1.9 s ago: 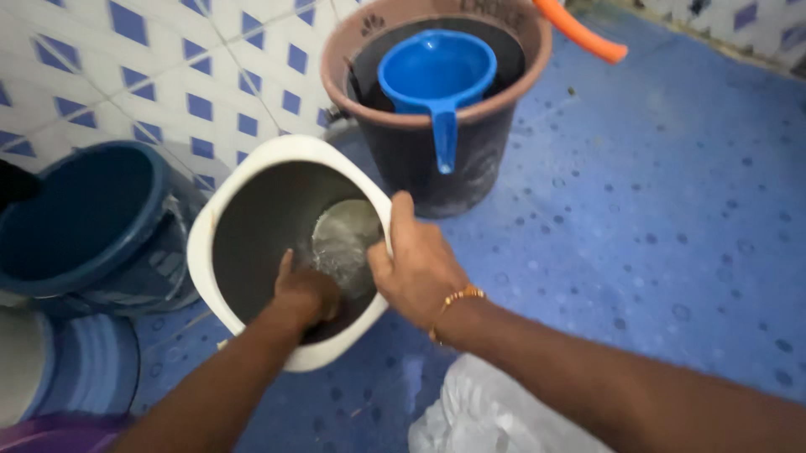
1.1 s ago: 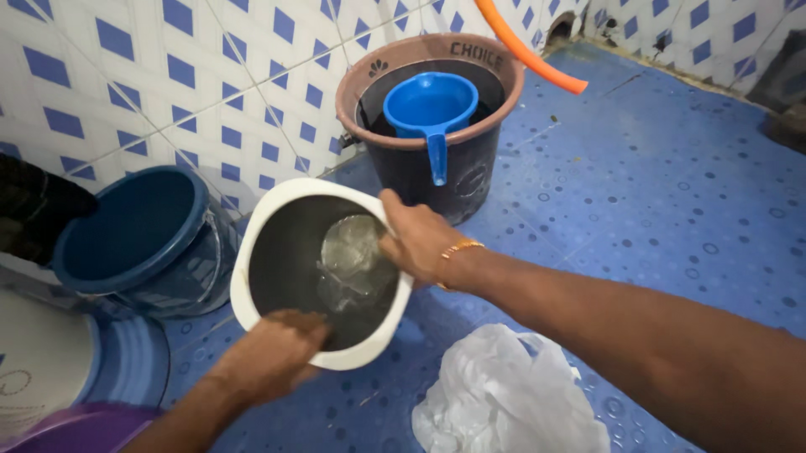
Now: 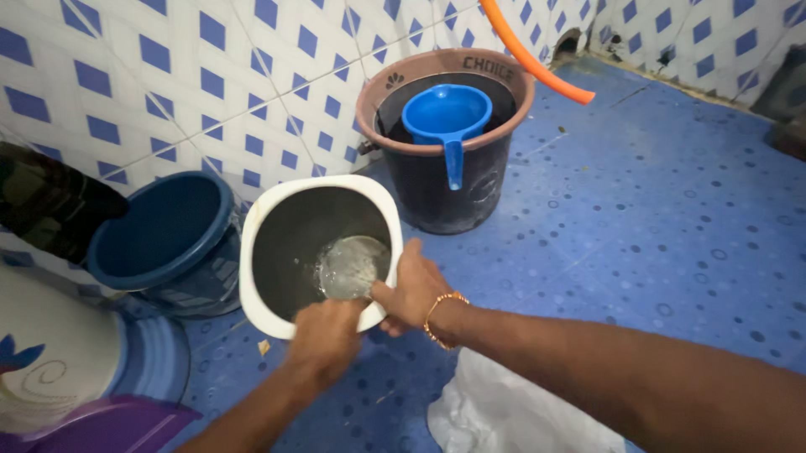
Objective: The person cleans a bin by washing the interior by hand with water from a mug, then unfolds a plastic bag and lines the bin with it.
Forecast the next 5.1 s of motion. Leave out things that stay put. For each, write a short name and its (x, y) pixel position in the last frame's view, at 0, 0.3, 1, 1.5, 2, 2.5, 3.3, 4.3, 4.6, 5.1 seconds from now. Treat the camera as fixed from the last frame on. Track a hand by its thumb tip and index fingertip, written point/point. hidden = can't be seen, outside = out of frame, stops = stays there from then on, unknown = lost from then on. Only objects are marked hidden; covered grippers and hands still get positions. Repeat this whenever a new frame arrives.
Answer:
grey polka-dot bin with white rim: (321, 258) (317, 269) (323, 307) (321, 272) (324, 274) (332, 274) (321, 283) (319, 254) (325, 249) (320, 273)
left hand: (355, 328)/(364, 310) (342, 351)/(349, 329) (394, 337)/(378, 345) (368, 292)/(355, 266) (378, 277)/(364, 264) (397, 256)/(412, 261) (386, 334)/(390, 314) (307, 342)/(326, 319) (376, 308)/(372, 294) (352, 328)/(345, 336)
right hand: (376, 283)/(403, 262) (384, 280)/(406, 263) (390, 288)/(385, 232) (397, 280)/(394, 229) (391, 291)/(397, 243) (399, 289)/(400, 248) (394, 269)/(391, 232) (370, 255)/(391, 239) (381, 262)/(397, 266) (381, 259)/(392, 238)

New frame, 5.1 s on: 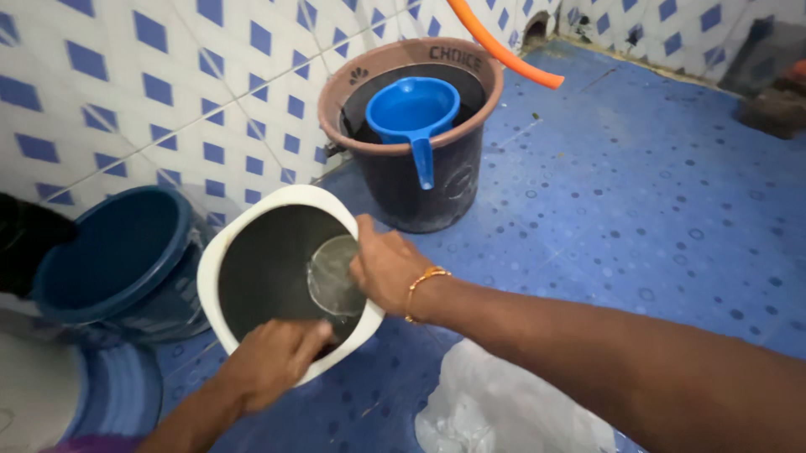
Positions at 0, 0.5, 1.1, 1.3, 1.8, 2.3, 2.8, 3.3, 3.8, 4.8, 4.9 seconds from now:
grey polka-dot bin with white rim: (292, 279) (294, 273) (275, 274) (288, 259) (284, 263) (283, 275) (284, 294) (262, 351) (255, 328) (225, 288) (226, 288)
left hand: (331, 334)/(326, 342) (349, 316)/(345, 296) (338, 255)/(320, 260) (356, 277)/(360, 267) (284, 312)/(264, 320) (253, 364)/(262, 345) (213, 345)/(223, 343) (219, 270)/(237, 271) (225, 241)/(237, 235) (295, 222)/(262, 171) (297, 222)/(267, 173)
right hand: (355, 260)/(366, 236) (372, 285)/(369, 203) (353, 291)/(348, 219) (350, 277)/(364, 218) (359, 260)/(370, 220) (359, 252)/(373, 233) (351, 258)/(360, 246) (259, 299)/(276, 274) (282, 266)/(296, 270) (302, 223)/(317, 236) (303, 222)/(319, 234)

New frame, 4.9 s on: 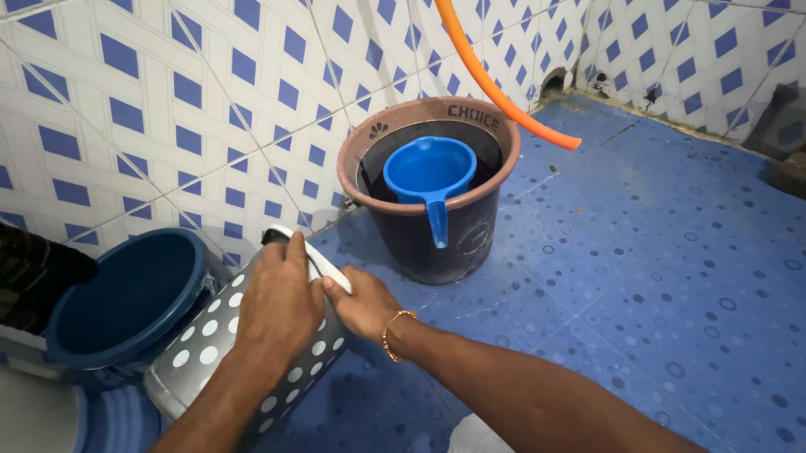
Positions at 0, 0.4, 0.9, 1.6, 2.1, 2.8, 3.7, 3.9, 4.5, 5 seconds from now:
grey polka-dot bin with white rim: (246, 346) (235, 317) (224, 311) (177, 311) (177, 305) (164, 311) (166, 307) (171, 311) (197, 312) (311, 332)
left hand: (320, 283)/(294, 234) (326, 286)/(333, 256) (341, 293)/(353, 260) (330, 288)/(332, 275) (343, 285)/(346, 276) (331, 291)/(338, 280) (337, 275)/(342, 270) (335, 279)/(343, 271) (344, 282)/(353, 271) (258, 404)/(265, 381)
right hand: (324, 280)/(339, 290) (337, 271)/(341, 285) (339, 281)/(337, 289) (317, 293)/(298, 303) (318, 285)/(304, 286) (310, 285)/(298, 283) (313, 281)/(302, 276) (308, 282)/(299, 280) (326, 275)/(325, 271) (320, 381)/(312, 362)

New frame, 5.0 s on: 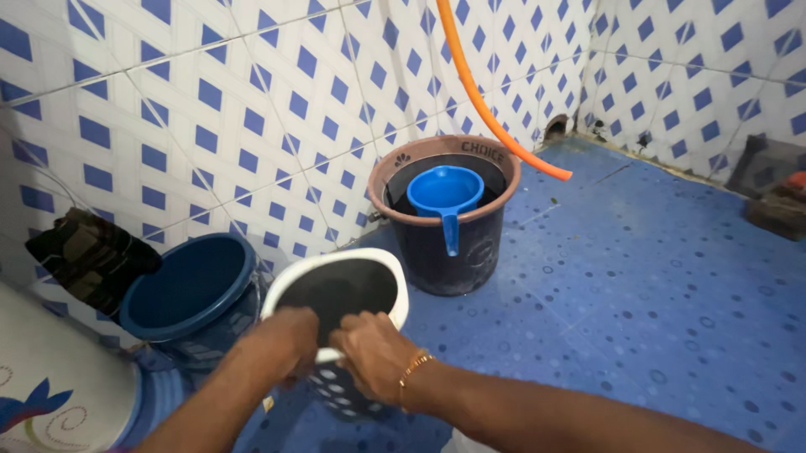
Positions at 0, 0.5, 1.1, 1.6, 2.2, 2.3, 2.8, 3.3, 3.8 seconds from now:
grey polka-dot bin with white rim: (338, 321) (336, 324) (336, 325) (278, 371) (301, 386) (301, 386) (276, 376) (281, 398) (277, 404)
left hand: (289, 380)/(294, 361) (291, 345)/(274, 359) (303, 408)/(299, 394) outside outside outside/(292, 434) (345, 437)/(340, 428) outside outside
right hand: (344, 361)/(338, 345) (323, 367)/(337, 322) (385, 421)/(369, 387) (300, 430)/(294, 409) (358, 428)/(333, 381) (363, 416)/(333, 367) (338, 413)/(335, 404) (334, 369)/(331, 343) (318, 378)/(322, 341)

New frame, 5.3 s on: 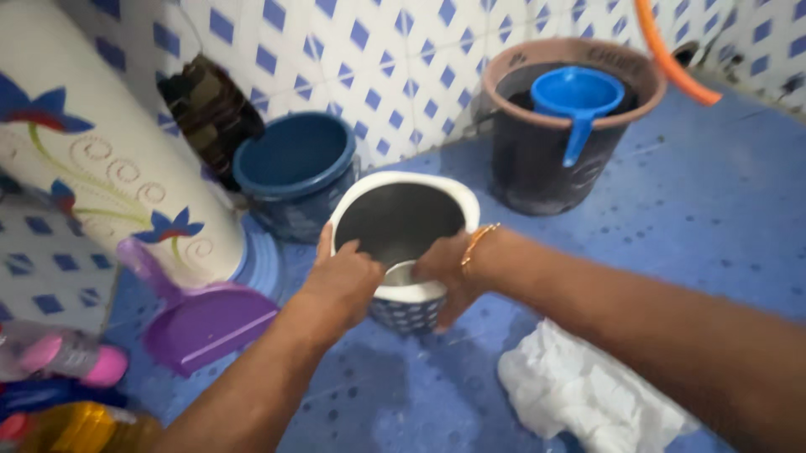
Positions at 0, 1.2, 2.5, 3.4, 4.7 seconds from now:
grey polka-dot bin with white rim: (403, 249) (413, 262) (432, 207) (424, 118) (414, 118)
left hand: (356, 287)/(371, 279) (372, 225)/(362, 183) (358, 240)/(341, 220) (357, 237)/(356, 210) (354, 235)/(349, 205)
right hand: (445, 332)/(426, 289) (425, 220)/(410, 185) (512, 201)/(496, 172) (526, 184)/(511, 176) (519, 185)/(498, 173)

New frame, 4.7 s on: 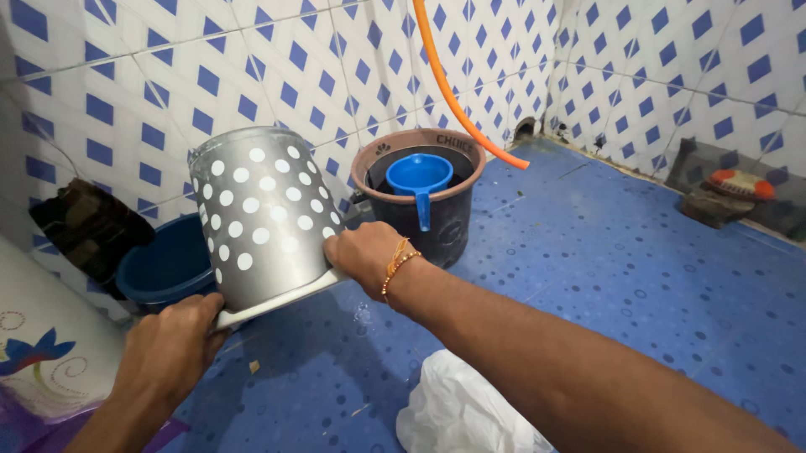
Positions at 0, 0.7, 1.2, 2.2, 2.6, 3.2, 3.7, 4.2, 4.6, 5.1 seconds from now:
grey polka-dot bin with white rim: (267, 224) (270, 224) (271, 223) (297, 356) (273, 358) (269, 346) (275, 355) (297, 334) (296, 345) (296, 345)
white plastic bag: (463, 409) (463, 409) (463, 409) (463, 409) (463, 409) (463, 409) (463, 409) (463, 409) (463, 409) (516, 407)
left hand: (223, 336)/(217, 308) (222, 339)/(218, 311) (226, 337)/(220, 309) (234, 343)/(230, 326) (302, 388)/(290, 397) (313, 417)/(312, 381) (319, 370)/(303, 348) (374, 318)/(381, 302) (375, 328)/(375, 307) (444, 356)/(437, 360)
right hand: (368, 266)/(349, 258) (370, 266)/(350, 259) (372, 265)/(351, 258) (342, 319)/(322, 299) (358, 367)/(348, 360) (338, 354)/(329, 346) (340, 344)/(325, 331) (459, 341)/(444, 314) (462, 368)/(449, 334) (476, 368)/(456, 341)

